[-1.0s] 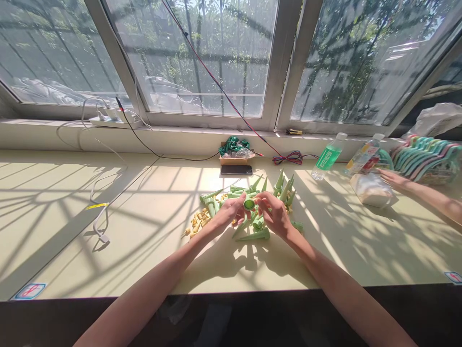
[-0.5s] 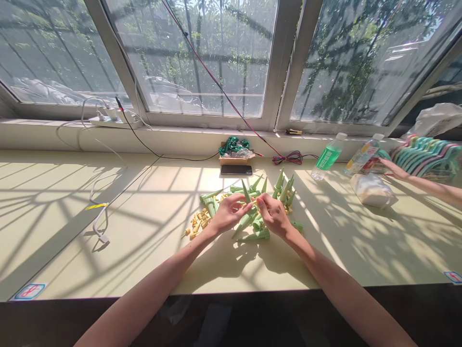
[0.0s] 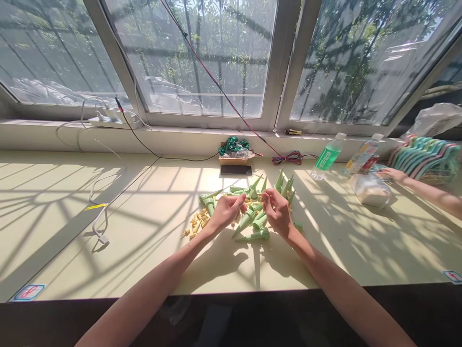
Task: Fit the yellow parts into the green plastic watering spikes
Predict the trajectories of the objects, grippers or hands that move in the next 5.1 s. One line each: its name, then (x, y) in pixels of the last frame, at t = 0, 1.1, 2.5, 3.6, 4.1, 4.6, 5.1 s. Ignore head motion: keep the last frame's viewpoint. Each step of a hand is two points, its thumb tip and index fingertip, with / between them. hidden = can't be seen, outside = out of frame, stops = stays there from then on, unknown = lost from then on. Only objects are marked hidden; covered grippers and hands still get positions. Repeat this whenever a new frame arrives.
green plastic watering spike: (253, 195) (249, 197) (252, 194) (250, 195) (247, 204) (248, 194) (250, 194)
left hand: (247, 195)/(246, 212) (254, 205)/(250, 198) (246, 195)/(246, 199) (251, 202)/(248, 194) (243, 193)/(246, 216) (254, 205)/(251, 207) (248, 198)/(248, 198)

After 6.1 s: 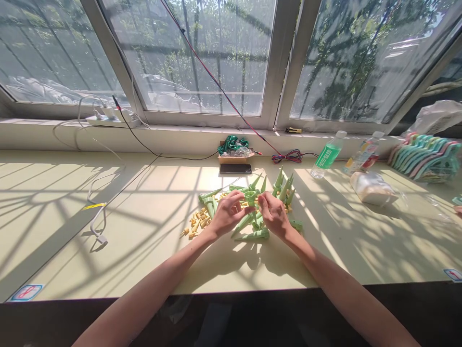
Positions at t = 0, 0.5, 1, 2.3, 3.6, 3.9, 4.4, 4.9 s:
green plastic watering spike: (250, 197) (250, 199) (251, 205) (252, 208) (251, 205) (248, 192) (251, 198) (253, 208)
left hand: (254, 208)/(247, 205) (244, 193)/(247, 212) (248, 198)/(245, 215) (251, 199)/(247, 213) (250, 199)/(243, 214) (255, 207)/(255, 205) (250, 204)/(252, 194) (251, 199)/(247, 211)
right hand: (260, 197)/(261, 208) (260, 197)/(257, 200) (259, 198)/(258, 203) (258, 198)/(257, 204) (259, 198)/(257, 206) (260, 197)/(261, 208) (259, 197)/(262, 208) (259, 198)/(258, 206)

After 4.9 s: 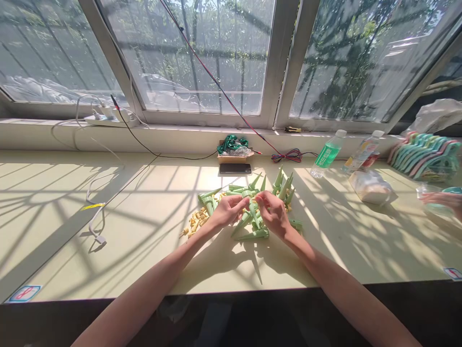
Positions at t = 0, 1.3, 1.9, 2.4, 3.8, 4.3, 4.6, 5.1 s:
green plastic watering spike: (253, 207) (246, 205) (249, 197) (252, 205) (251, 205) (249, 198) (252, 197) (253, 206)
left hand: (250, 198)/(246, 211) (245, 193)/(241, 213) (252, 206)/(254, 201) (249, 197)/(248, 211) (248, 198)/(249, 209) (252, 206)/(255, 196) (247, 193)/(246, 203) (254, 204)/(248, 208)

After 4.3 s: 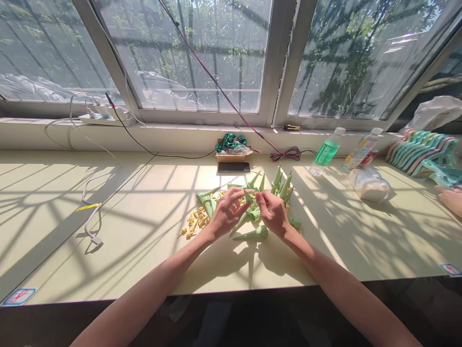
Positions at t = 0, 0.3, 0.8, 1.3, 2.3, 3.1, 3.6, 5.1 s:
green plastic watering spike: (248, 197) (250, 196) (252, 205) (246, 197) (248, 196) (248, 197) (248, 195) (248, 205)
left hand: (250, 205)/(253, 195) (245, 192)/(244, 202) (252, 203)/(246, 207) (251, 204)/(249, 192) (251, 206)/(254, 200) (253, 207)/(249, 201) (251, 205)/(250, 193) (246, 196)/(245, 212)
right hand: (258, 195)/(263, 208) (261, 194)/(258, 200) (257, 196)/(258, 206) (257, 195)/(261, 209) (257, 195)/(262, 208) (257, 195)/(263, 208) (258, 195)/(261, 208) (256, 197)/(254, 203)

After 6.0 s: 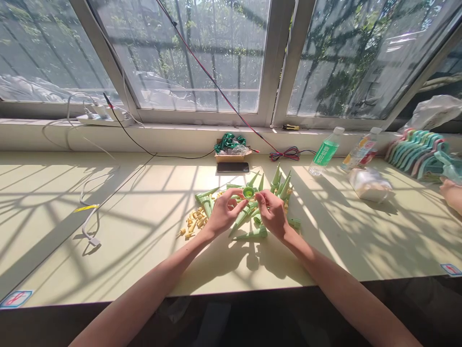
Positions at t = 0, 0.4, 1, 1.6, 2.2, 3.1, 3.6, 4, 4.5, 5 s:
green plastic watering spike: (248, 194) (246, 204) (247, 195) (248, 204) (247, 198) (248, 205) (247, 198) (249, 202) (251, 209) (247, 201)
left hand: (249, 200)/(246, 196) (242, 194)/(243, 213) (249, 207)/(255, 198) (246, 195)/(246, 214) (251, 206)/(251, 198) (247, 199)/(246, 209) (249, 206)/(254, 198) (244, 195)/(245, 212) (252, 206)/(246, 209) (247, 204)/(250, 200)

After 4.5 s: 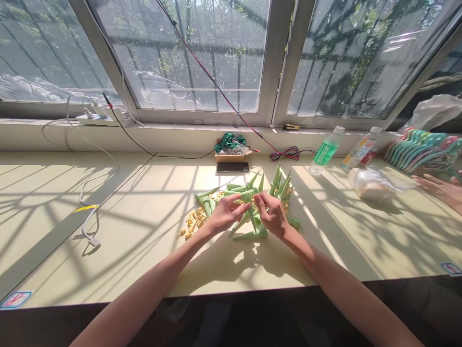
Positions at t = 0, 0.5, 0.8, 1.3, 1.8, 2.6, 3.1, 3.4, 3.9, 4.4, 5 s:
green plastic watering spike: (251, 209) (247, 201) (249, 201) (248, 203) (247, 195) (247, 200) (250, 202) (250, 201) (249, 199) (248, 204) (248, 205)
left hand: (252, 206)/(247, 209) (247, 204)/(250, 200) (244, 194)/(242, 209) (248, 200)/(245, 207) (250, 206)/(252, 205) (246, 196)/(246, 208) (252, 205)/(247, 204) (251, 206)/(249, 200) (249, 205)/(250, 197) (250, 202)/(249, 190) (254, 205)/(254, 196)

